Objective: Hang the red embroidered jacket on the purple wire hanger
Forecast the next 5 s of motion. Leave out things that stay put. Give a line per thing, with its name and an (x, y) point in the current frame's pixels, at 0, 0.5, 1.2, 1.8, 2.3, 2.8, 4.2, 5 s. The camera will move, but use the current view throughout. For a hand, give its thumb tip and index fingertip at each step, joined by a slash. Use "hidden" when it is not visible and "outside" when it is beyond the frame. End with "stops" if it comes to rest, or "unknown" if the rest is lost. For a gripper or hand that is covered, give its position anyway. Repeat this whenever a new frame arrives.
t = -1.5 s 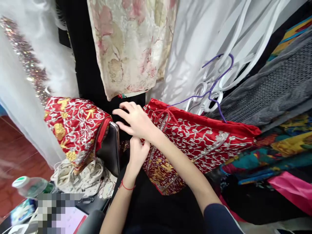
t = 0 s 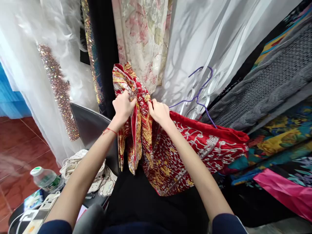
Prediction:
red and gold embroidered jacket: (134, 114) (137, 103) (142, 106) (145, 130) (150, 128) (153, 129) (148, 119) (142, 125)
left hand: (134, 98)/(130, 97) (143, 90)/(137, 93) (149, 92)/(139, 86) (171, 108)/(167, 108) (182, 99)/(173, 103) (193, 96)/(187, 103) (155, 127)/(146, 119) (153, 103)/(152, 102)
right hand: (149, 103)/(151, 105) (141, 108)/(148, 102) (166, 80)/(161, 75) (172, 105)/(172, 103) (199, 116)/(201, 120) (196, 119)/(199, 121) (213, 122)/(214, 125) (227, 132)/(224, 134)

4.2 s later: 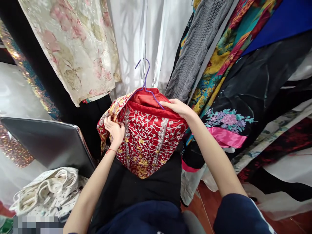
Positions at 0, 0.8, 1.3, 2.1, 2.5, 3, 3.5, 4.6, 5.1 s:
red and gold embroidered jacket: (115, 117) (110, 125) (157, 98) (122, 116) (128, 123) (133, 126) (150, 125) (142, 129) (142, 129)
left hand: (122, 123)/(111, 117) (114, 101)/(113, 100) (119, 96)/(112, 88) (150, 125)/(137, 131) (175, 115)/(169, 114) (161, 124)/(164, 120) (158, 127)/(157, 122) (132, 139)/(131, 144) (130, 143)/(126, 142)
right hand: (157, 104)/(160, 107) (168, 109)/(169, 112) (199, 92)/(205, 105) (193, 108)/(198, 118) (194, 116)/(199, 125) (167, 129)/(168, 133) (177, 106)/(174, 114) (178, 134)/(176, 140) (163, 138)/(162, 133)

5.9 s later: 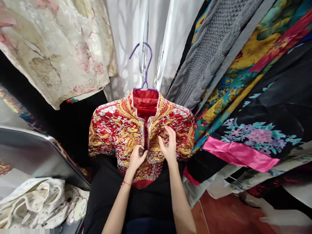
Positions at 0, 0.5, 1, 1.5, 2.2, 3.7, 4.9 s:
red and gold embroidered jacket: (142, 130) (146, 131) (146, 132) (149, 131) (148, 129) stops
left hand: (146, 151)/(144, 151) (131, 160)/(130, 160) (138, 169)/(137, 165) (139, 170)/(139, 166) (139, 169)/(138, 170) (140, 170)/(140, 168) (139, 166)/(138, 164)
right hand: (160, 139)/(163, 130) (146, 166)/(145, 169) (148, 167)/(147, 169) (143, 166)/(144, 169) (139, 171)/(140, 171) unknown

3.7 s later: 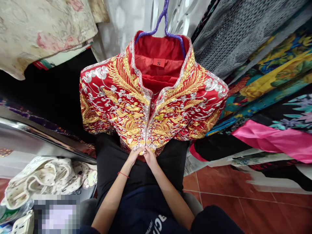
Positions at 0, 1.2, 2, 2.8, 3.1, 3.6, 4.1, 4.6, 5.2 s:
red and gold embroidered jacket: (152, 104) (154, 104) (155, 102) (154, 103) (153, 102) (152, 101) (152, 103) (150, 99) (148, 97)
left hand: (144, 147)/(144, 145) (143, 144)/(142, 141) (143, 144)/(142, 142) (141, 142)/(139, 140) (144, 145)/(144, 148) (147, 132)/(144, 135) (148, 131)/(143, 137) (148, 132)/(144, 137) (144, 87)/(141, 67)

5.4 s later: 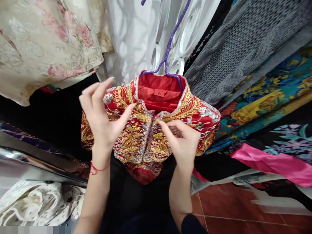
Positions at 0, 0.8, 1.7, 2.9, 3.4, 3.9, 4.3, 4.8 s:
left hand: (132, 106)/(115, 84) (109, 96)/(111, 106) (113, 103)/(115, 110) (144, 148)/(140, 154) (145, 151)/(143, 155) (140, 153)/(140, 157) (139, 155)/(138, 160) (136, 155)/(135, 163)
right hand: (162, 121)/(165, 129) (191, 98)/(192, 115) (153, 121)/(153, 132) (146, 149)/(148, 156) (144, 153)/(145, 159) (140, 156)/(140, 155) stops

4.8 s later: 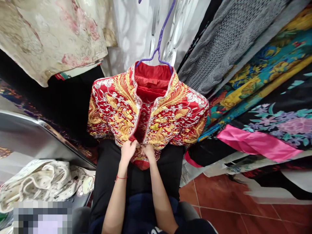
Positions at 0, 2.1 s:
red embroidered skirt: (140, 158) (135, 132)
left hand: (135, 140)/(134, 147) (121, 92)/(104, 87)

